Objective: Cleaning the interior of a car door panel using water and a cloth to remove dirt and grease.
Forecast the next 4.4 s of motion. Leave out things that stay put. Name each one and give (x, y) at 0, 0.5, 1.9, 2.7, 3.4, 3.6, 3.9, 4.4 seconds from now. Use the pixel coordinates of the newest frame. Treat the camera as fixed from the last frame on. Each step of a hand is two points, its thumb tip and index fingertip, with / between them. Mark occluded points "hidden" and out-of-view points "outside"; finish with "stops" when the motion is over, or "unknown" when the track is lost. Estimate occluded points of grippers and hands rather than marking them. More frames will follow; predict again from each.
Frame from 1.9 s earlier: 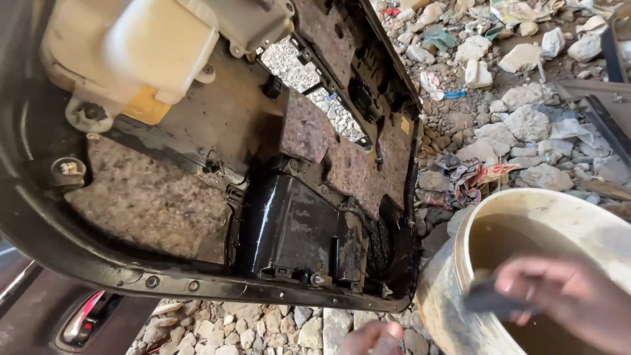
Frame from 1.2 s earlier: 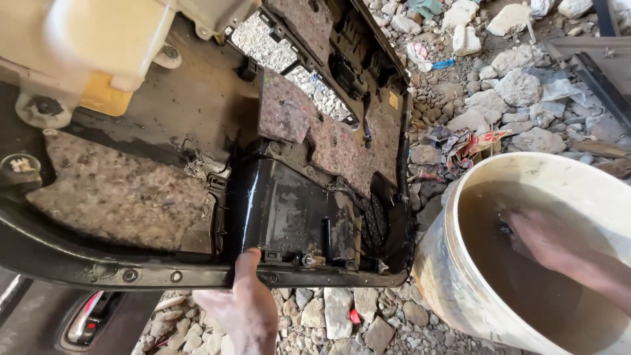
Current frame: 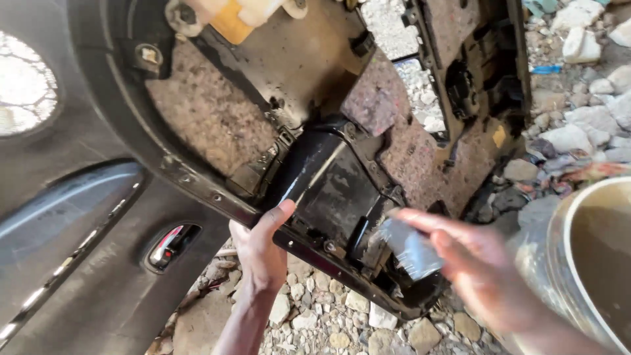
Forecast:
small dark scrubbing cloth: (412, 248) (364, 263) (364, 275) (367, 268) (359, 252) (368, 253) (356, 256) (406, 221)
left hand: (291, 212)/(250, 206) (252, 224)/(253, 214) (281, 243)/(251, 226) (277, 254)/(253, 234) (262, 235)/(243, 219) (270, 246)/(249, 227) stops
right hand: (437, 238)/(404, 214) (351, 269)/(352, 248) (348, 287)/(356, 259) (348, 264)/(353, 257) (348, 250)/(349, 242) (349, 253)/(352, 243) (360, 260)/(358, 256) (396, 223)/(392, 217)

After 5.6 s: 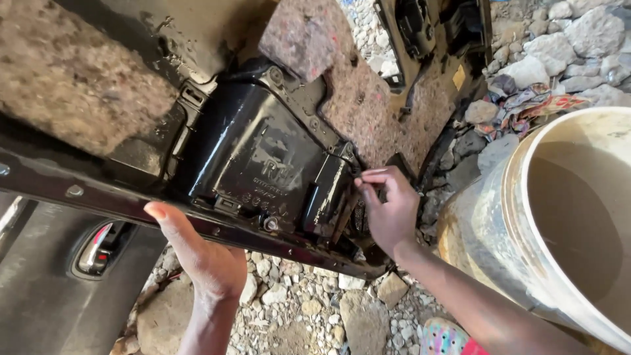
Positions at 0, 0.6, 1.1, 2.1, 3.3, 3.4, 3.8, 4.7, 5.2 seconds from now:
black car door panel with felt pads: (251, 87) (249, 85) (243, 77) (245, 86) (249, 87) (249, 87) (254, 82) (253, 89) (253, 88)
small dark scrubbing cloth: (375, 189) (371, 180) (368, 204) (349, 243) (587, 196) (523, 193) (341, 234) (354, 220) (350, 251)
left hand: (195, 220)/(163, 211) (202, 221)/(159, 210) (157, 213)/(150, 200) (162, 214)/(156, 192) (162, 218)/(152, 195) (167, 219)/(151, 198) (196, 223)/(160, 210) (179, 232)/(140, 215) (164, 235)/(136, 214)
right hand: (370, 186)/(360, 186) (361, 171)/(356, 166) (357, 196)/(354, 188) (339, 244)/(336, 230) (574, 183)/(568, 178) (520, 186)/(504, 177) (347, 210)/(339, 217) (352, 210)/(348, 207) (344, 234)/(339, 232)

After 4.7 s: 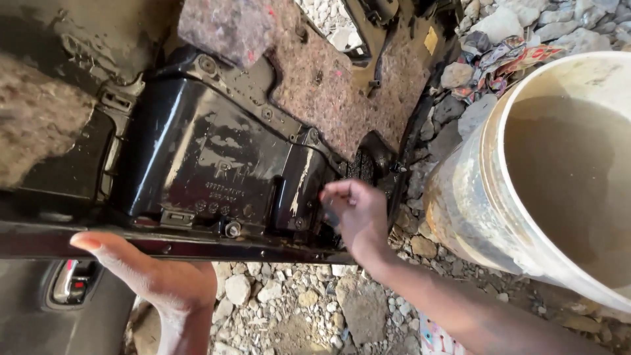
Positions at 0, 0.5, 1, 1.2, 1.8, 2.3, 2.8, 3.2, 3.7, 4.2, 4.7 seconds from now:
black car door panel with felt pads: (197, 83) (199, 82) (196, 83) (200, 83) (196, 87) (196, 90) (196, 90) (191, 89) (199, 95) (199, 99) (199, 104)
small dark scrubbing cloth: (330, 209) (329, 242) (323, 234) (328, 230) (320, 239) (321, 245) (324, 219) (322, 245) (316, 229) (322, 238) (322, 246)
left hand: (138, 251)/(91, 238) (121, 255)/(90, 237) (139, 254)/(95, 239) (137, 256)/(98, 235) (128, 237)/(100, 208) (117, 247)/(100, 224) (117, 249)/(95, 226) (115, 248)/(96, 225) (117, 252)/(96, 229) (139, 247)/(98, 224) (146, 245)/(102, 230)
right hand: (326, 199)/(323, 197) (321, 225)/(316, 224) (320, 218)/(318, 210) (323, 227)/(317, 219) (304, 232)/(299, 221) (303, 236)/(295, 223) (309, 221)/(300, 210) (303, 243)/(297, 230) (305, 232)/(302, 220) (316, 236)/(311, 220) (306, 235)/(311, 228)

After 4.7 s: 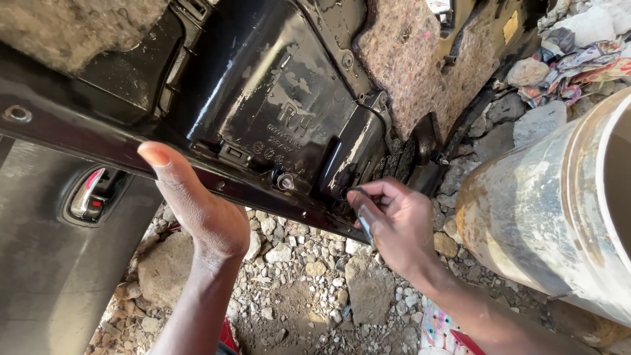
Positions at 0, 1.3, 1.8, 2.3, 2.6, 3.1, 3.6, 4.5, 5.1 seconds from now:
black car door panel with felt pads: (276, 28) (276, 16) (279, 22) (284, 17) (282, 14) (282, 16) (281, 22) (280, 13) (274, 5)
small dark scrubbing cloth: (364, 217) (336, 209) (346, 210) (338, 207) (335, 212) (347, 216) (334, 201) (354, 214) (325, 194)
left hand: (191, 174)/(149, 147) (172, 174)/(143, 145) (169, 173)/(143, 145) (168, 175)/(137, 146) (167, 164)/(146, 138) (173, 162)/(151, 131) (169, 158)/(156, 132) (162, 167)/(147, 136) (213, 156)/(193, 171)
right hand: (351, 202)/(354, 196) (340, 218)/(326, 196) (331, 215)/(319, 200) (329, 215)/(316, 193) (323, 216)/(319, 200) (329, 215)/(319, 191) (305, 202)/(306, 180) (338, 213)/(331, 198) unknown

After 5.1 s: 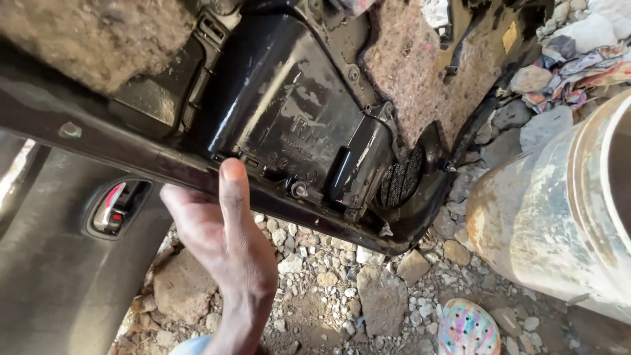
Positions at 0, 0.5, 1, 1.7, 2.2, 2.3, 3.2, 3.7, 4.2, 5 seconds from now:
black car door panel with felt pads: (291, 34) (298, 31) (300, 31) (303, 30) (306, 34) (313, 31) (297, 37) stops
small dark scrubbing cloth: (339, 201) (311, 181) (352, 215) (368, 207) (377, 225) (390, 233) (374, 238) (352, 239) (329, 226) (381, 249)
left hand: (237, 167)/(218, 182) (292, 196)/(300, 204) (326, 221)/(333, 225) (300, 183)/(311, 237) (286, 168)/(272, 163) (289, 164)/(260, 184) (279, 200)/(284, 197) (256, 211)/(281, 189) (282, 182)/(265, 159) (237, 208)/(255, 171)

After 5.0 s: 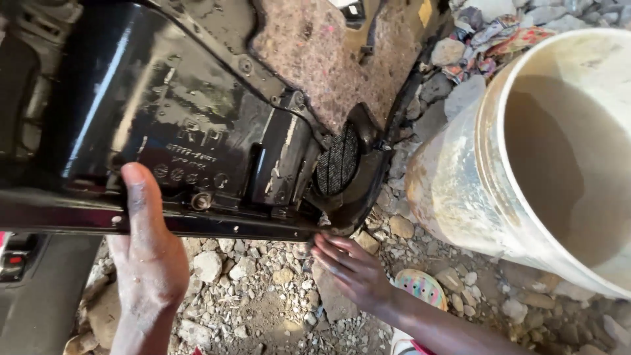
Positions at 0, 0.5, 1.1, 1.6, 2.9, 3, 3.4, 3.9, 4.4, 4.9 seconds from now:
black car door panel with felt pads: (168, 25) (173, 28) (170, 25) (168, 27) (181, 27) (180, 25) (176, 34) (185, 49) (185, 57) (183, 60)
small dark scrubbing cloth: (315, 242) (327, 243) (343, 235) (333, 227) (322, 207) (319, 210) (346, 202) (351, 221) (359, 230) (350, 227)
left hand: (138, 229)/(137, 189) (132, 233)/(135, 192) (137, 236)/(132, 192) (129, 232)/(140, 198) (138, 200)/(135, 191) (132, 215)/(133, 196) (124, 225)/(132, 191) (127, 213)/(153, 189) (136, 219)/(154, 188) (134, 216)/(156, 187)
right hand: (326, 258)/(315, 251) (335, 263)/(328, 251) (350, 246)/(340, 238) (358, 242)/(328, 224) (349, 239)/(325, 213) (339, 250)/(326, 219) (363, 226)/(342, 199) (353, 230)/(351, 231) (363, 230)/(358, 231) (354, 228)/(349, 230)

